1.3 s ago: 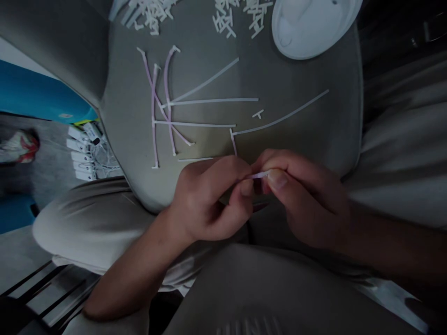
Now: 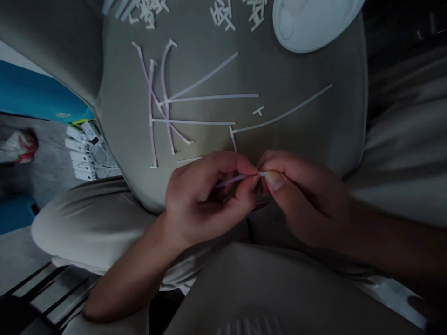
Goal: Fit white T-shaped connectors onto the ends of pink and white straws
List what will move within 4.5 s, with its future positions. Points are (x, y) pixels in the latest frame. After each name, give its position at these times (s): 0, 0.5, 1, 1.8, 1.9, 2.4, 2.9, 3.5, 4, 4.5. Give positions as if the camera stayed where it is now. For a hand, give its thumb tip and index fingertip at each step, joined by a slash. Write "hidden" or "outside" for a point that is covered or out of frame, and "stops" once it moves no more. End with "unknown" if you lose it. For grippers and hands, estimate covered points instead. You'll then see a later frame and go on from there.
pink straw with white branch straw: (232, 180) (232, 179) (231, 177) (243, 179) (252, 174) (266, 175) (266, 181) (265, 180) (251, 179) (251, 179)
white T-shaped connector: (263, 174) (263, 173) (262, 173) (290, 123) (300, 122) (312, 108) (307, 109) (303, 106) (309, 107) (309, 107)
left hand: (257, 178)/(254, 176) (256, 176)/(257, 178) (254, 178)/(255, 177) (230, 154)/(236, 142) (229, 160)/(233, 148) (218, 157)/(220, 149) (263, 184)/(264, 162) (244, 167)/(251, 148) (185, 95)/(198, 83) (162, 33)/(171, 34)
right hand: (261, 172)/(276, 203) (262, 174)/(274, 203) (260, 172)/(273, 200) (284, 117)/(288, 144) (293, 114)/(299, 142) (321, 107)/(333, 136) unknown

